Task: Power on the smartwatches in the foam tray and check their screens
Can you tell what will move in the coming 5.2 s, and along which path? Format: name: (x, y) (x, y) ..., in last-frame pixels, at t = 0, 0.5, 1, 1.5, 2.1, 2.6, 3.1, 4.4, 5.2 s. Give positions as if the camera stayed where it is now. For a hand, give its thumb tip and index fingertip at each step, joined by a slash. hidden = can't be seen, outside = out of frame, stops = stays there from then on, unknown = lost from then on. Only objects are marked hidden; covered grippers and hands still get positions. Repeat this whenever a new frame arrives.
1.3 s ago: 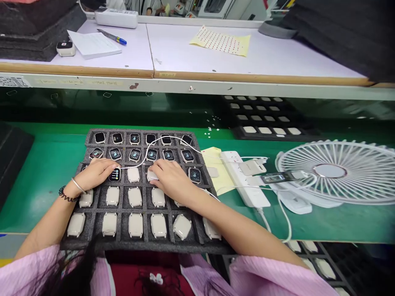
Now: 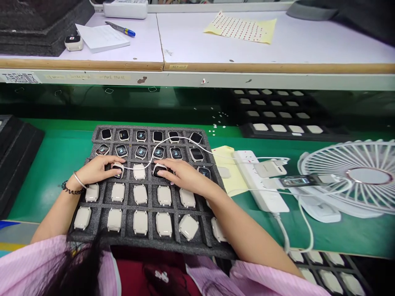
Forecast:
white charging cable: (176, 137) (175, 138) (174, 138) (175, 135) (187, 130) stops
white charging cable: (256, 190) (254, 191) (256, 193) (221, 187) (279, 199) (255, 233) (255, 230) (252, 233) (251, 207)
left hand: (121, 171)/(124, 162) (112, 173)/(124, 162) (120, 165)/(125, 165) (122, 159)/(121, 161) (141, 174)/(141, 170) (143, 164)/(141, 166) (143, 165)/(142, 167) (142, 164)/(141, 166) (143, 165)/(139, 169)
right hand: (158, 172)/(151, 164) (158, 173)/(150, 165) (158, 165)/(152, 170) (167, 157)/(158, 156) (223, 203)/(215, 205) (225, 199)/(215, 192) (218, 190)/(207, 192) (209, 189)/(204, 194) (191, 203)/(183, 201)

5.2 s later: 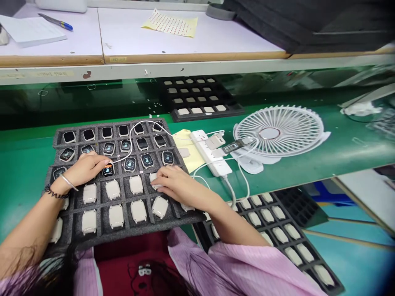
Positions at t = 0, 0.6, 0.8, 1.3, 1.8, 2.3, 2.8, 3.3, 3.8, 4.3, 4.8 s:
smartwatch: (108, 170) (97, 175) stops
smartwatch: (156, 180) (156, 184) (155, 184) (156, 184) (154, 176) (153, 169) stops
smartwatch: (113, 189) (113, 189) (113, 189) (113, 189) (113, 189) (113, 189) (113, 189) (113, 189) (109, 193) (109, 194) (105, 205)
smartwatch: (90, 193) (90, 193) (90, 193) (90, 193) (90, 193) (90, 193) (90, 193) (88, 195) (84, 199) (85, 202) (80, 213)
white charging cable: (146, 122) (120, 140) (131, 160) (134, 156) (135, 154) (132, 155) (132, 156) (137, 146) (134, 145) (134, 142) (136, 146)
white charging cable: (201, 177) (203, 173) (201, 172) (199, 174) (196, 190) (194, 177) (188, 183) (195, 188) (194, 197) (198, 192) (203, 202)
left hand: (110, 162)/(110, 168) (45, 145)/(44, 152) (59, 196)/(61, 197) (61, 198)/(61, 192) (58, 196)/(66, 194) (61, 194)/(70, 195) (68, 193)/(70, 193) (91, 198)/(91, 189) (87, 191)/(88, 197) (86, 191)/(88, 198) (85, 201)/(86, 206)
right hand: (158, 186)/(152, 186) (154, 177)/(148, 180) (153, 183)/(145, 181) (152, 177)/(148, 182) (140, 187)/(136, 189) (134, 182)/(129, 179) (130, 182)/(127, 185) (129, 182)/(126, 186) (110, 202)/(104, 199) (109, 202)/(100, 196) (103, 216)/(99, 206)

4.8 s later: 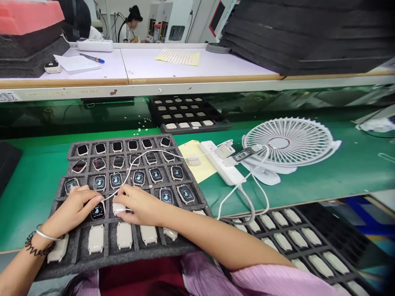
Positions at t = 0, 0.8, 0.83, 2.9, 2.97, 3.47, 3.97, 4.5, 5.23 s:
smartwatch: (119, 206) (126, 184) stops
smartwatch: (97, 210) (107, 185) stops
smartwatch: (58, 248) (58, 248) (58, 248) (79, 217) (81, 215) (78, 217) (78, 221) hidden hidden
smartwatch: (96, 238) (96, 238) (96, 238) (96, 238) (96, 238) (96, 238) (96, 238) (104, 208) (106, 209)
white charging cable: (151, 150) (151, 138) (150, 138) (153, 165) (153, 164) (153, 168) (153, 169) (151, 154) (153, 154)
white charging cable: (221, 206) (217, 190) (217, 190) (237, 180) (237, 179) (228, 219) (228, 219) (238, 220) (236, 183)
left hand: (103, 198)/(102, 205) (109, 175)/(110, 183) (109, 175)/(110, 182) (75, 212)/(79, 208) (79, 211)/(82, 207) (83, 208)/(86, 210) (83, 209)/(81, 213) (108, 215)/(106, 209) (109, 216)/(107, 204)
right hand: (118, 216)/(114, 206) (125, 190)/(120, 181) (125, 189)/(120, 180) (199, 197)/(195, 193) (199, 197)/(195, 192) (195, 193)/(184, 192) (193, 189)/(186, 195) (195, 182)/(189, 185) (203, 197)/(189, 194)

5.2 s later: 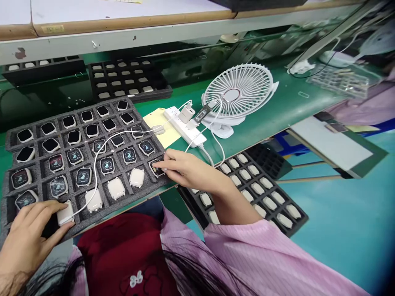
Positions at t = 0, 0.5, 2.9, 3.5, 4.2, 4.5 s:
smartwatch: (65, 213) (64, 214) (62, 216) (65, 220) (61, 226) hidden
white charging cable: (110, 137) (109, 137) (108, 136) (104, 142) (102, 141) (112, 133)
white charging cable: (190, 146) (194, 146) (192, 182) (174, 166) (181, 173) (183, 159)
left hand: (68, 220)/(65, 207) (65, 216)/(63, 206) (59, 213)/(69, 206) (60, 211)/(73, 210) (66, 205)/(67, 206) (97, 208)/(96, 197)
right hand: (164, 168)/(153, 169) (169, 160)/(152, 155) (154, 164)/(152, 171) (140, 180)/(137, 180) (136, 189)/(134, 184) (135, 174)/(133, 175)

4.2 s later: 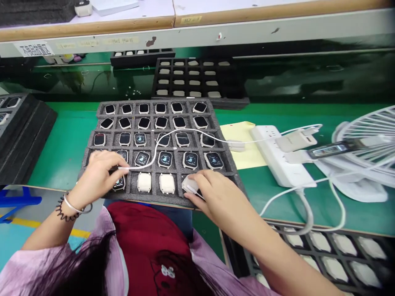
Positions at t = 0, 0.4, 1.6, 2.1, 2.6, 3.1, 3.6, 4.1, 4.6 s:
smartwatch: (190, 186) (196, 182) stops
white charging cable: (182, 129) (188, 126) (191, 121) stops
white charging cable: (268, 204) (270, 188) (273, 208) (252, 211) (254, 212) stops
left hand: (129, 169)/(128, 171) (147, 185)/(150, 176) (150, 171)/(150, 175) (149, 172)/(150, 178) (149, 173)/(148, 179) (148, 174)/(150, 179) (149, 174)/(150, 178) (149, 174)/(150, 177) (150, 173)/(149, 173)
right hand: (189, 190)/(189, 184) (202, 176)/(195, 175) (198, 168)/(188, 168) (170, 187)/(164, 182) (164, 175)/(161, 181) stops

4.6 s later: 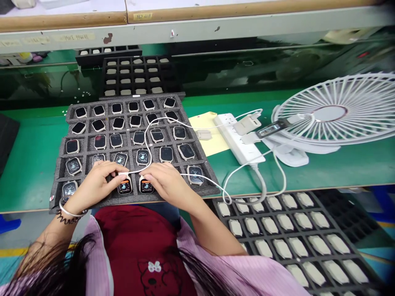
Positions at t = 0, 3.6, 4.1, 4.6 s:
smartwatch: (124, 186) hidden (138, 195) hidden
smartwatch: (146, 186) hidden (163, 190) hidden
white charging cable: (162, 118) (217, 169) stops
white charging cable: (224, 193) (233, 200) stops
black foam tray of watches: (285, 234) (283, 261) outside (235, 166)
left hand: (128, 175)/(128, 174) (253, 218)/(237, 206) unknown
right hand: (145, 174)/(140, 178) outside unknown

